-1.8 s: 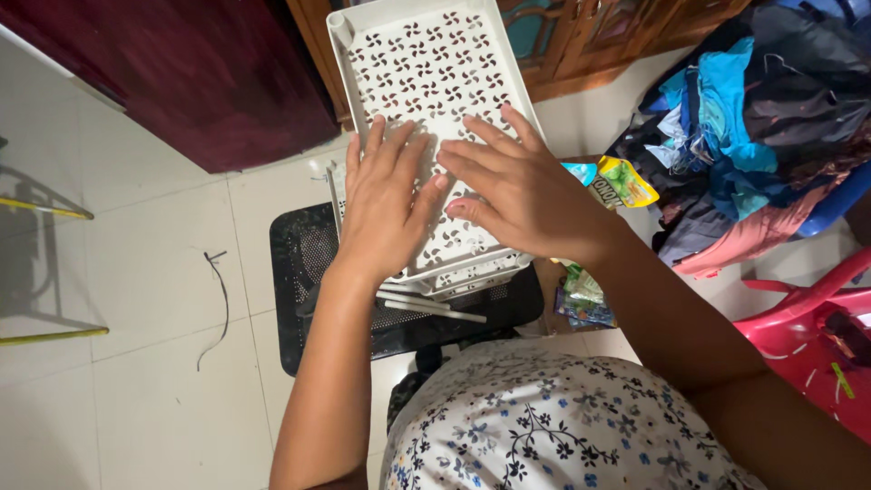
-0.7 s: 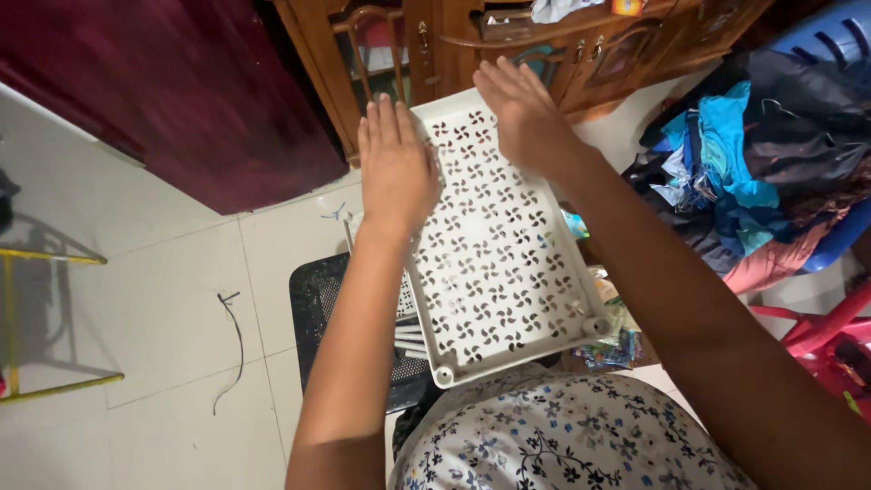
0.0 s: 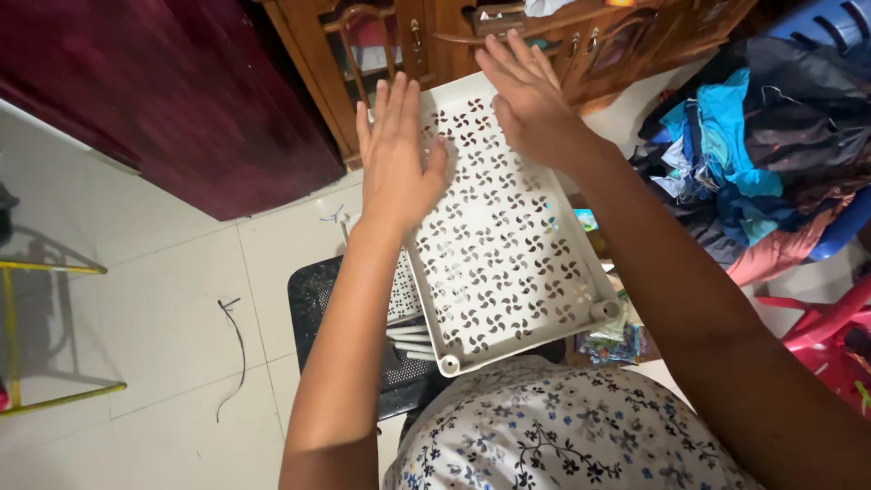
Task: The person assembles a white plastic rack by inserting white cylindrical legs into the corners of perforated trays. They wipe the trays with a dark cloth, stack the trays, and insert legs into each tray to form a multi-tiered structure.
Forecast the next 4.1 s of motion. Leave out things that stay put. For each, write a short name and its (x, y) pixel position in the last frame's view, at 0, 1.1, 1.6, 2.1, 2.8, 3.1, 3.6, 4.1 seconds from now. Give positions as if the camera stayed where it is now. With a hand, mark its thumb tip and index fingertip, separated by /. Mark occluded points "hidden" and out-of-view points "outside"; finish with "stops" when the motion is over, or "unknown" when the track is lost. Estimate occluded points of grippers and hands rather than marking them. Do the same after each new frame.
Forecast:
bundle of white plastic legs: (410, 342) (410, 342) (410, 342) (410, 342) (412, 329) (401, 333) (390, 339) (345, 384)
left hand: (438, 145)/(410, 87) (428, 218)/(432, 186) (332, 319)/(339, 301) (325, 371)/(333, 362) (390, 385)/(382, 364) (375, 391)/(358, 372) (372, 396)/(355, 378) (352, 367)/(350, 362)
right hand: (502, 102)/(478, 59) (605, 200)/(595, 221) (442, 414)/(447, 433) (390, 357)/(390, 355) (431, 352)/(424, 342) (405, 339)/(400, 331) (404, 355)/(406, 339) (360, 407)/(348, 377)

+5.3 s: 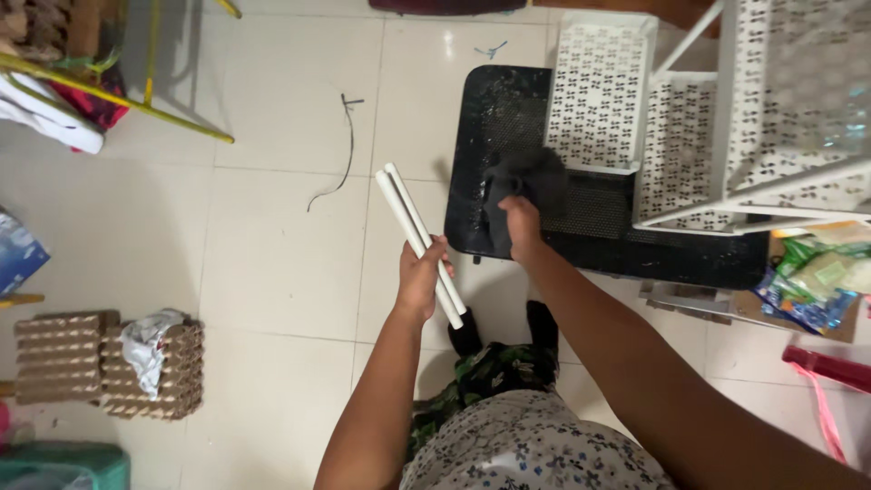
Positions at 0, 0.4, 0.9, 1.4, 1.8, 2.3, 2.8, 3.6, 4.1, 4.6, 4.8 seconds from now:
bundle of white plastic legs: (421, 244) (473, 232) (488, 241) (509, 261) (494, 275) (506, 203) (523, 220) (488, 206) (449, 194) (399, 211) (347, 225)
dark gray cloth: (520, 188) (520, 214) (548, 204) (528, 192) (568, 128) (522, 199) (533, 231) (510, 264) (517, 147) (488, 252) (509, 203)
left hand: (443, 236)/(438, 241) (489, 238)/(490, 234) (509, 253)/(508, 249) (537, 258)/(536, 266) (520, 274)/(517, 264) (516, 232)/(515, 209) (536, 194)/(509, 192) (477, 152)/(457, 164) (450, 150)/(436, 160) (361, 179)/(349, 191) (317, 194)/(307, 211)
right hand: (503, 203)/(502, 204) (545, 216)/(530, 199) (559, 183)/(541, 178) (513, 183)/(534, 143) (606, 98)/(567, 101) (509, 232)/(502, 204) (501, 227)/(506, 188) (518, 274)/(508, 236) (481, 244)/(483, 212) (487, 263)/(490, 226) (500, 222)/(520, 204)

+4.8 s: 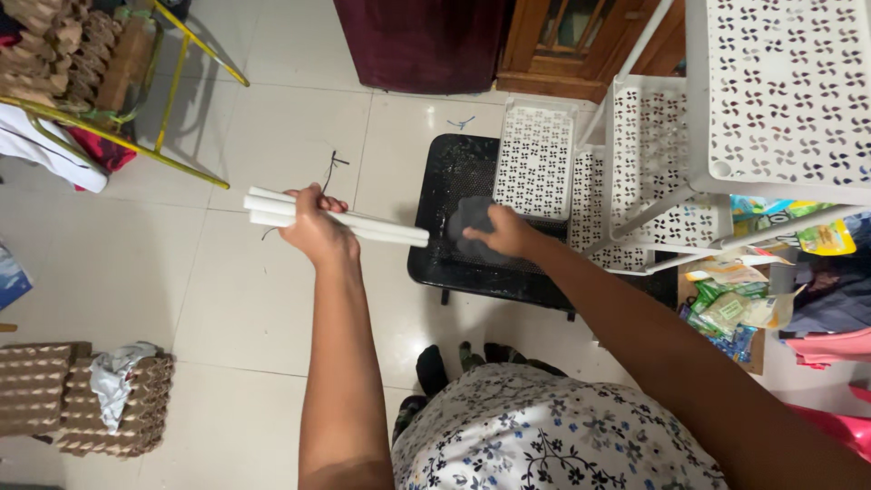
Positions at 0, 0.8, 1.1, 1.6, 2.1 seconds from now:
bundle of white plastic legs: (336, 220) (464, 227) (547, 194) (668, 194) (679, 181)
single white plastic leg: hidden hidden hidden (690, 142) (856, 87)
left hand: (316, 188)/(306, 200) (444, 167)/(447, 187) (545, 166)/(549, 175) (677, 147)/(680, 165) (727, 155)/(699, 151)
right hand: (464, 237)/(482, 225) (492, 265)/(496, 239) (565, 239)/(564, 216) (724, 205)/(712, 212) (810, 126)/(787, 124)

